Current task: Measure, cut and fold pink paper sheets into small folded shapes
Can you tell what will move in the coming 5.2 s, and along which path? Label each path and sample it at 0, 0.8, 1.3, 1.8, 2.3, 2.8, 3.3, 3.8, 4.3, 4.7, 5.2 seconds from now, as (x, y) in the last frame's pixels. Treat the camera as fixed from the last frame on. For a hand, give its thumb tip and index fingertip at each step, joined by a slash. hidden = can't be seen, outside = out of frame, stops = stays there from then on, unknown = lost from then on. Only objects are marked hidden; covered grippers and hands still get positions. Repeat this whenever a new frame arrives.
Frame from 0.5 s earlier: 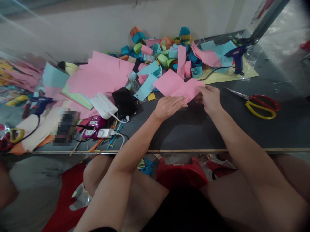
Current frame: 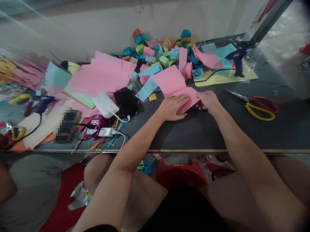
pink paper sheet: (175, 86) (173, 82) (173, 82) (167, 83) (167, 83) (170, 84) (204, 74) (194, 85) (199, 109) (195, 109) (191, 111)
left hand: (184, 113)/(189, 98) (183, 101)/(185, 96) (180, 101)/(185, 98) (182, 101)/(184, 101) (179, 97)/(182, 97) (179, 98)/(182, 96) (187, 113)/(186, 93) (190, 116)/(186, 100) (190, 99)/(181, 106) (184, 95)/(183, 93) (183, 94)/(182, 94)
right hand: (195, 97)/(196, 101) (195, 93)/(198, 88) (190, 101)/(191, 99) (188, 102)/(191, 100) (196, 97)/(195, 92) (200, 90)/(202, 81) (198, 91)/(193, 89) (198, 93)/(192, 95) (194, 90)/(192, 91) (183, 93)/(185, 95) (182, 94)/(184, 96)

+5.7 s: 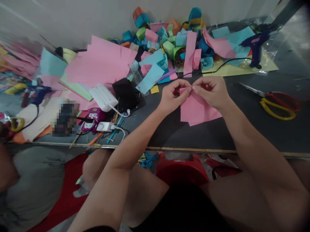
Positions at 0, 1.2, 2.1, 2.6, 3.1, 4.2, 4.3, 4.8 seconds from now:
pink paper sheet: (199, 108) (199, 107) (201, 98) (210, 107) (218, 112) (218, 113) (217, 111) (214, 109)
left hand: (191, 88)/(189, 89) (191, 84)/(188, 87) (179, 75)/(178, 79) (179, 89)/(180, 90) (187, 88)/(185, 92) (187, 87)/(184, 94) (185, 85)/(182, 93) (183, 85)/(177, 94)
right hand: (190, 87)/(191, 91) (189, 85)/(192, 89) (214, 79)/(216, 82) (213, 95)/(216, 88) (186, 91)/(191, 97) (188, 89)/(195, 97) (191, 87)/(202, 96) (193, 90)/(208, 96)

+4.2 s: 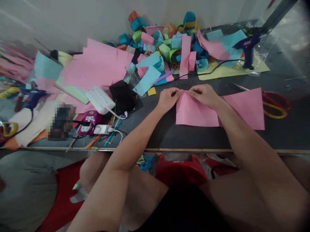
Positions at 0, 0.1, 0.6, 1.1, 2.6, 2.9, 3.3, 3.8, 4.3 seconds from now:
pink paper sheet: (214, 113) (213, 111) (210, 110) (210, 110) (207, 105) (206, 105) stops
left hand: (183, 89)/(181, 95) (182, 87)/(179, 94) (179, 86)/(174, 96) (180, 85)/(173, 96) (175, 85)/(169, 94) (171, 83)/(166, 95) (171, 84)/(167, 94) (171, 83)/(167, 95) (173, 83)/(167, 95)
right hand: (185, 90)/(192, 98) (187, 89)/(198, 97) (190, 91)/(204, 97) (189, 91)/(204, 98) (196, 82)/(207, 94) (197, 88)/(207, 96) (197, 87)/(208, 96) (198, 86)/(210, 95) (197, 85)/(209, 95)

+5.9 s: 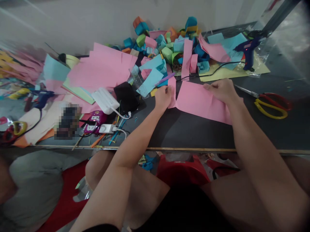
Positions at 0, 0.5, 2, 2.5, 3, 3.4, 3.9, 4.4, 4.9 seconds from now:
pink paper sheet: (208, 103) (209, 102) (208, 104) (208, 105) (208, 106) (208, 106) (205, 105) (200, 96) (187, 76)
narrow pink paper strip: (172, 92) (176, 92) (165, 86) (165, 85) (161, 84) (153, 84) (146, 87) stops
left hand: (170, 85)/(169, 94) (173, 87)/(173, 91) (161, 80)/(162, 86) (160, 80)/(164, 83) (156, 79)/(158, 80) (148, 82)/(147, 77) (171, 85)/(172, 81) (197, 100)/(194, 89) (186, 90)/(190, 86)
right hand: (201, 85)/(208, 95) (203, 85)/(210, 94) (200, 86)/(208, 95) (198, 89)/(209, 96) (198, 90)/(205, 97) (198, 90)/(204, 96) (210, 69)/(204, 89) (220, 66)/(217, 68) (200, 79)/(205, 71)

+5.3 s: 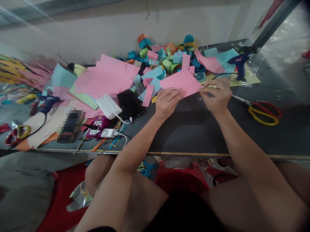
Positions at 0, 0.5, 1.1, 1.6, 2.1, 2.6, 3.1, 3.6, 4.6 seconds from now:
pink paper sheet: (182, 84) (183, 89) (185, 90) (190, 87) (193, 109) (190, 98) (190, 112) (188, 117) (187, 116)
left hand: (179, 97)/(183, 94) (182, 101)/(187, 98) (179, 97)/(181, 95) (184, 102)/(189, 100) (163, 89)/(185, 91) (151, 78)/(177, 82) (175, 95)/(173, 85) (188, 103)/(183, 103) (189, 98)/(185, 100)
right hand: (198, 88)/(199, 92) (189, 101)/(191, 98) (201, 94)/(204, 89) (195, 89)/(200, 77) (202, 87)/(203, 92) (214, 94)/(211, 94) (191, 99)/(193, 99) (188, 100)/(186, 101) (185, 98)/(187, 101)

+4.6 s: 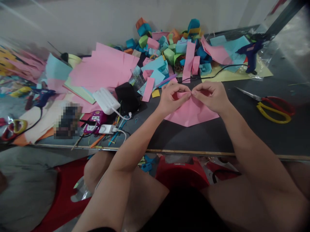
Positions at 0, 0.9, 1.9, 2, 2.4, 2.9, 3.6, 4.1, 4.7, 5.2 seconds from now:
pink paper sheet: (191, 112) (189, 113) (191, 113) (189, 113) (190, 115) (188, 115) (188, 116) (189, 112) (190, 111) (191, 94)
left hand: (193, 93)/(189, 94) (187, 91)/(177, 100) (186, 94)/(179, 101) (189, 95)/(184, 98) (193, 98)/(186, 100) (189, 95)/(185, 96) (186, 93)/(180, 99) (184, 95)/(173, 103) (184, 93)/(170, 101) (171, 85)/(158, 91)
right hand: (189, 92)/(191, 95) (190, 94)/(197, 99) (191, 94)/(194, 99) (191, 94)/(193, 98) (189, 96)/(189, 99) (189, 96)/(189, 99) (187, 97)/(194, 102) (189, 97)/(194, 99) (190, 95)/(196, 99) (203, 90)/(207, 86)

